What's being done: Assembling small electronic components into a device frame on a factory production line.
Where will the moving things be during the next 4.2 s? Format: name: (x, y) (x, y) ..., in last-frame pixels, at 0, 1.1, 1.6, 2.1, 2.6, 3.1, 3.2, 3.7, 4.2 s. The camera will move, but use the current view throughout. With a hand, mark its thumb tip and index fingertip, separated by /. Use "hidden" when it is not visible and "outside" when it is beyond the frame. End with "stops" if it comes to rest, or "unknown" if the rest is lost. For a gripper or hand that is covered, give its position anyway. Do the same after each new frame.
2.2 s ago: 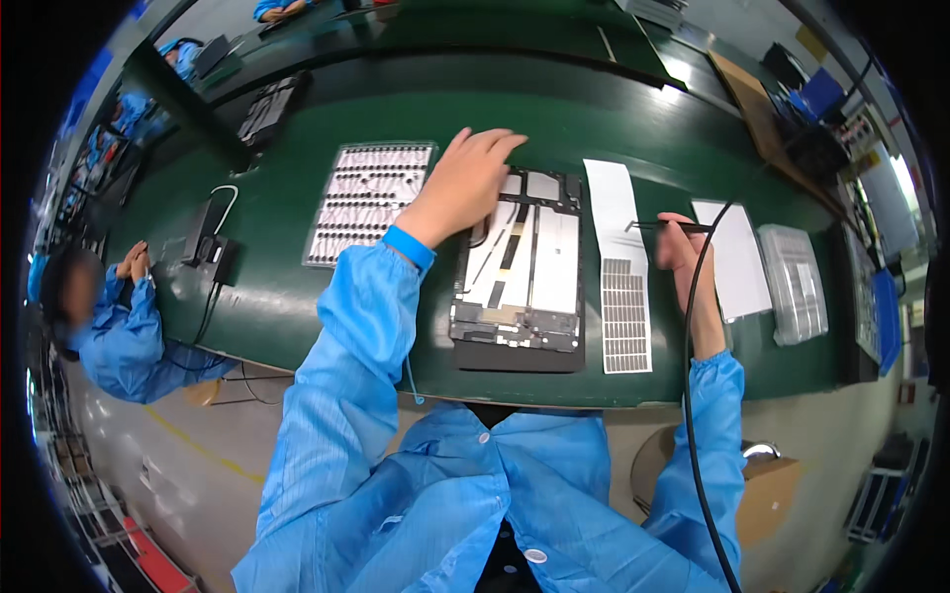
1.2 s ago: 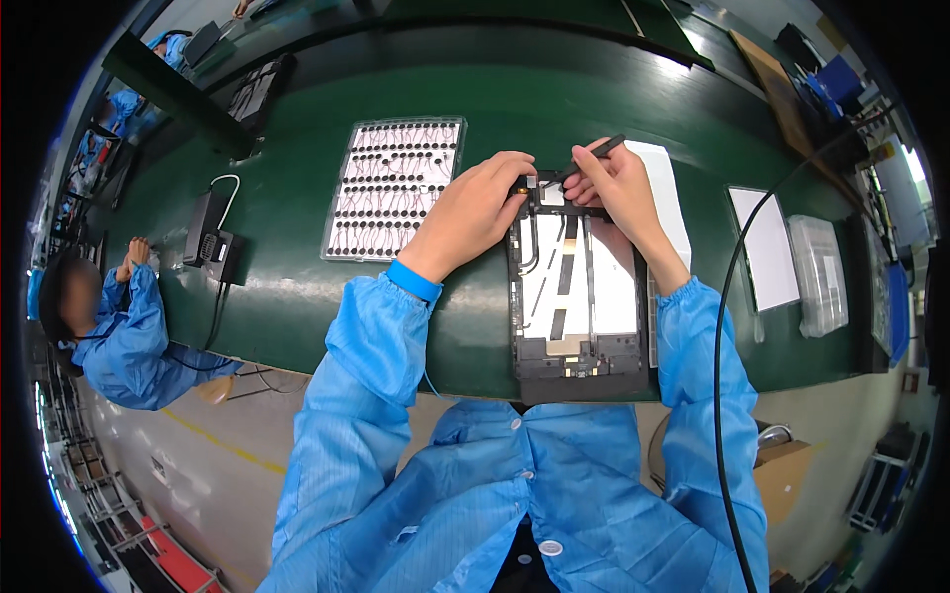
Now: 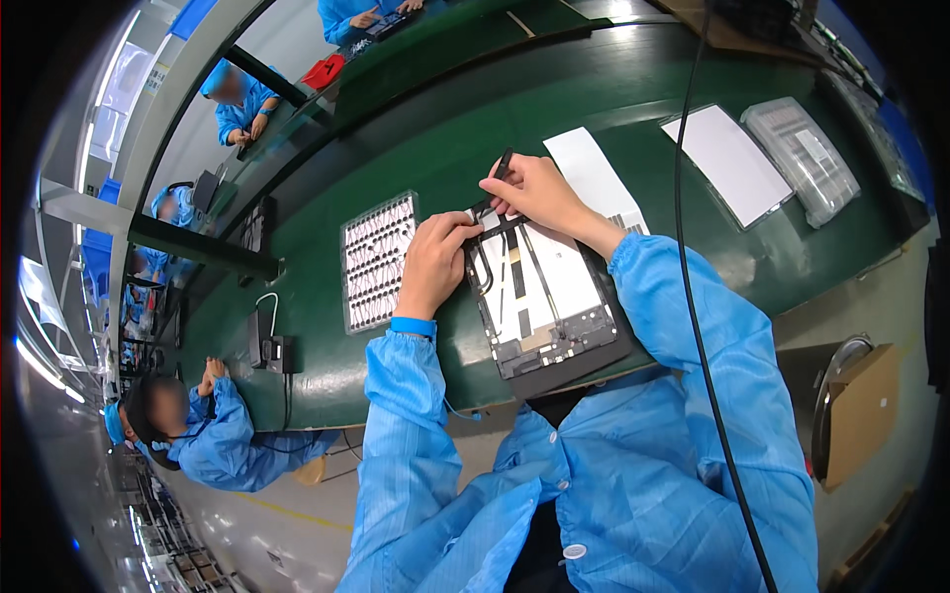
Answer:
black tweezers: (499, 173) (651, 186) (554, 155) (558, 158) (563, 155) (583, 150) (566, 162) (419, 210) (418, 219)
left hand: (457, 242)/(474, 229) (615, 258)/(633, 246) (521, 218)/(529, 206) (512, 213)/(518, 202) (529, 223)/(535, 206) (406, 229)/(406, 218) (413, 227)/(412, 219) (395, 234)/(390, 232) (407, 244)/(399, 242)
right hand: (485, 181)/(490, 181) (643, 181)/(641, 185) (548, 144)/(551, 159) (545, 151)/(551, 168) (552, 153)/(550, 154) (556, 160)/(555, 148) (544, 170)/(542, 157) (406, 221)/(404, 210) (407, 231)/(406, 225)

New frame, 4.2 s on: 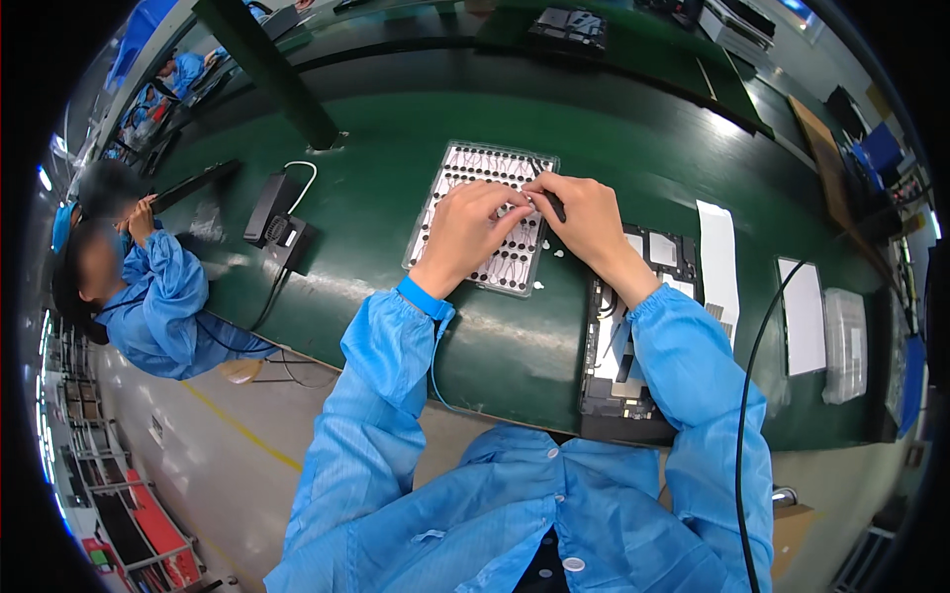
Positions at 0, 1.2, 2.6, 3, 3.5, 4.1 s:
black tweezers: (549, 193) (566, 195) (700, 254) (703, 251) (694, 252) (686, 242)
left hand: (527, 211)/(518, 203) (500, 213)/(494, 208) (663, 259)/(658, 253) (661, 269)/(659, 262) (666, 270)/(661, 263) (661, 267)/(654, 259)
right hand: (531, 197)/(531, 190) (554, 182)/(555, 180) (682, 259)/(690, 248) (682, 261)/(691, 247) (671, 265)/(687, 245) (664, 260)/(676, 239)

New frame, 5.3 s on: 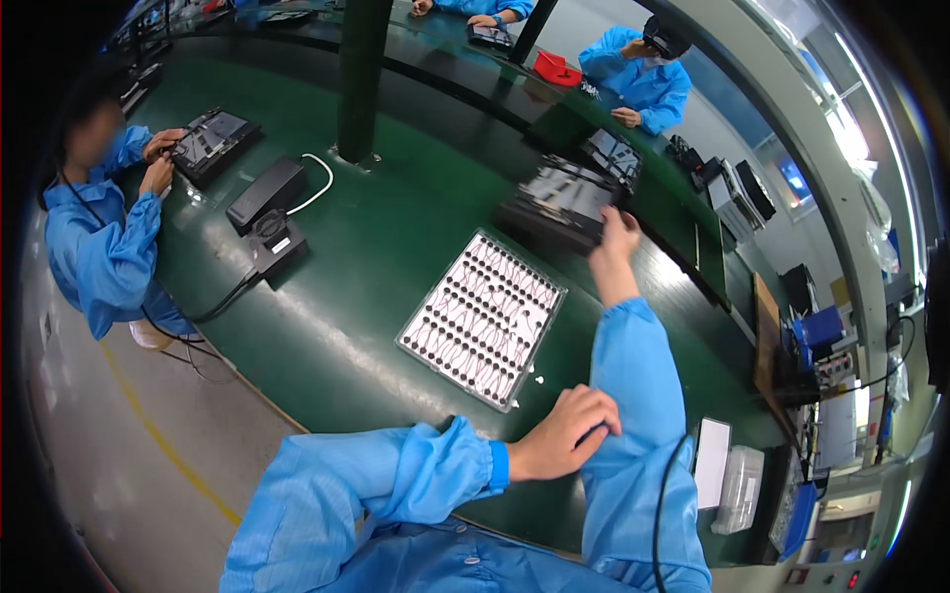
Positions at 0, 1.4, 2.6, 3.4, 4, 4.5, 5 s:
black tweezers: (625, 221) (621, 173) (704, 433) (671, 440) (665, 439) (686, 435) (630, 378)
tablet frame on black fixture: (564, 205) (527, 176) stops
tablet frame on black fixture: (612, 156) (617, 170) (584, 407) (598, 425) (598, 425) (583, 420) (593, 468)
left hand: (604, 430)/(612, 431) (583, 457)/(588, 462) (566, 396)/(577, 360) (613, 462)/(629, 458) (616, 466)/(627, 459) (602, 349)/(614, 340) (569, 417)/(608, 365)
right hand: (605, 204)/(621, 209) (603, 199)/(603, 172) (705, 421)/(704, 401) (667, 435)/(656, 431) (665, 433)/(655, 432) (690, 427)/(673, 423) (630, 365)/(618, 371)

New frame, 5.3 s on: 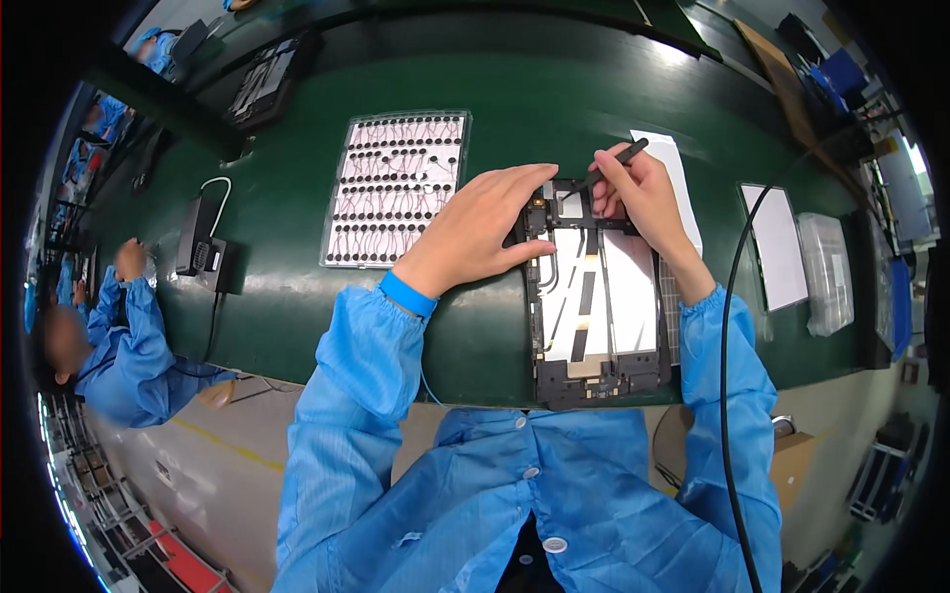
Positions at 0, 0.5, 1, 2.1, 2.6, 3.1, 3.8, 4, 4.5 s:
black tweezers: (609, 166) (609, 163) (661, 149) (728, 205) (658, 179) (653, 179) (693, 185) (698, 204) (510, 134)
left hand: (552, 247)/(551, 169) (545, 246)/(558, 196) (547, 242)/(555, 212) (649, 275)/(666, 262) (591, 206)/(603, 193) (589, 209)/(603, 204) (514, 161)/(532, 144) (436, 162)/(434, 152) (437, 162)/(427, 153)
right hand: (597, 153)/(593, 168) (595, 156)/(591, 169) (645, 143)/(635, 139) (717, 191)/(703, 195) (649, 167)/(641, 180) (645, 166)/(637, 180) (680, 181)/(678, 171) (673, 185)/(663, 173) (486, 129)/(479, 123)

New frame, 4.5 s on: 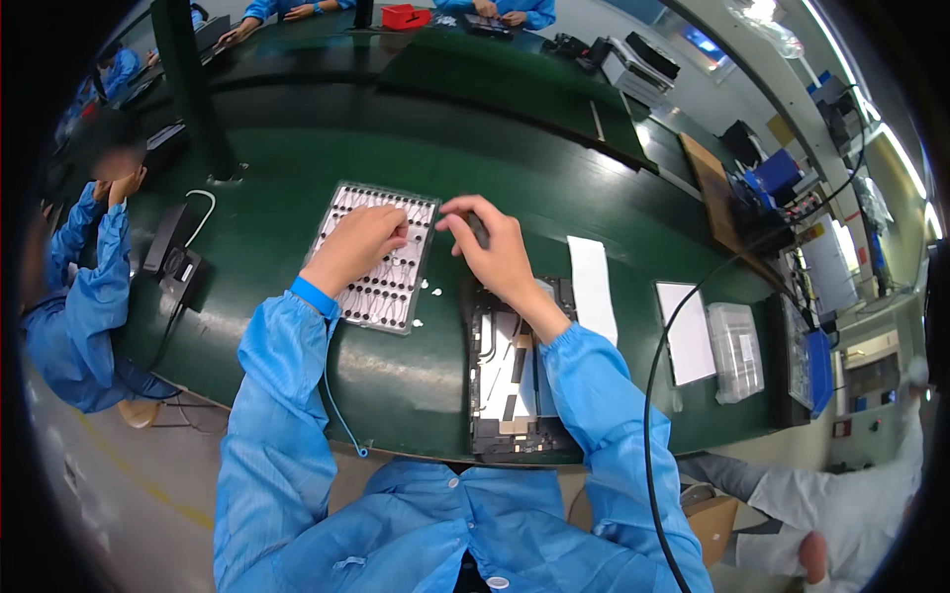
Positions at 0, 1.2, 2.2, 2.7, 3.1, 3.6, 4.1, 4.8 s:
black tweezers: (473, 225) (441, 240) (439, 228) (455, 230) (507, 237) (598, 287) (592, 288) (570, 283)
left hand: (405, 238)/(398, 228) (412, 228)/(412, 220) (414, 238)/(409, 229) (390, 237)/(393, 227) (478, 226)/(473, 209) (565, 280)/(565, 270) (548, 307)/(546, 301) (544, 309)/(540, 301)
right hand: (456, 218)/(451, 211) (428, 232)/(425, 228) (427, 233)/(421, 226) (440, 223)/(437, 219) (491, 227)/(495, 219) (579, 276)/(567, 279) (577, 291)/(580, 287) (547, 302)/(561, 288)

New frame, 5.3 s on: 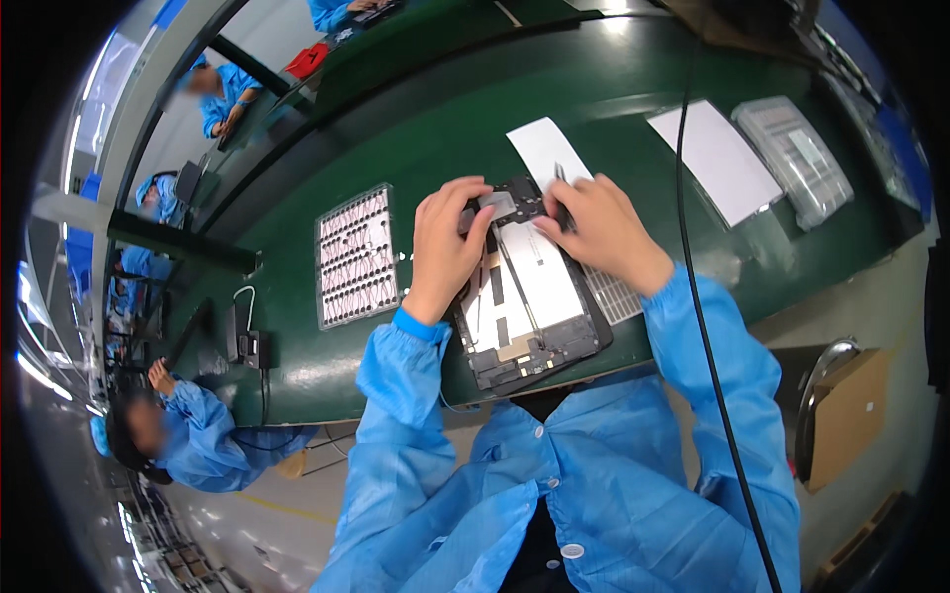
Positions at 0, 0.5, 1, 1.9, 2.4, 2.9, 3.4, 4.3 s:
black tweezers: (563, 200) (556, 135) (453, 64) (581, 171) (596, 156) (448, 74) hidden hidden
tablet frame on black fixture: (524, 289) (492, 205) (417, 103) (371, 139) stops
tablet frame on black fixture: hidden (355, 19) (355, 19) (355, 19) (355, 19) (355, 19) (406, 31) (438, 25)
left hand: (488, 214)/(483, 196) (449, 233)/(431, 206) (487, 236)/(488, 215) (505, 265)/(512, 259) (484, 260)/(490, 314) (475, 268)/(490, 314) (493, 270)/(505, 309) (504, 262)/(525, 300)
right hand: (538, 224)/(552, 210) (544, 158)/(553, 127) (438, 74)/(448, 59) (579, 185)/(561, 167) (587, 162)/(577, 155) (441, 89)/(433, 79) (402, 56)/(402, 53) (419, 50)/(418, 51)

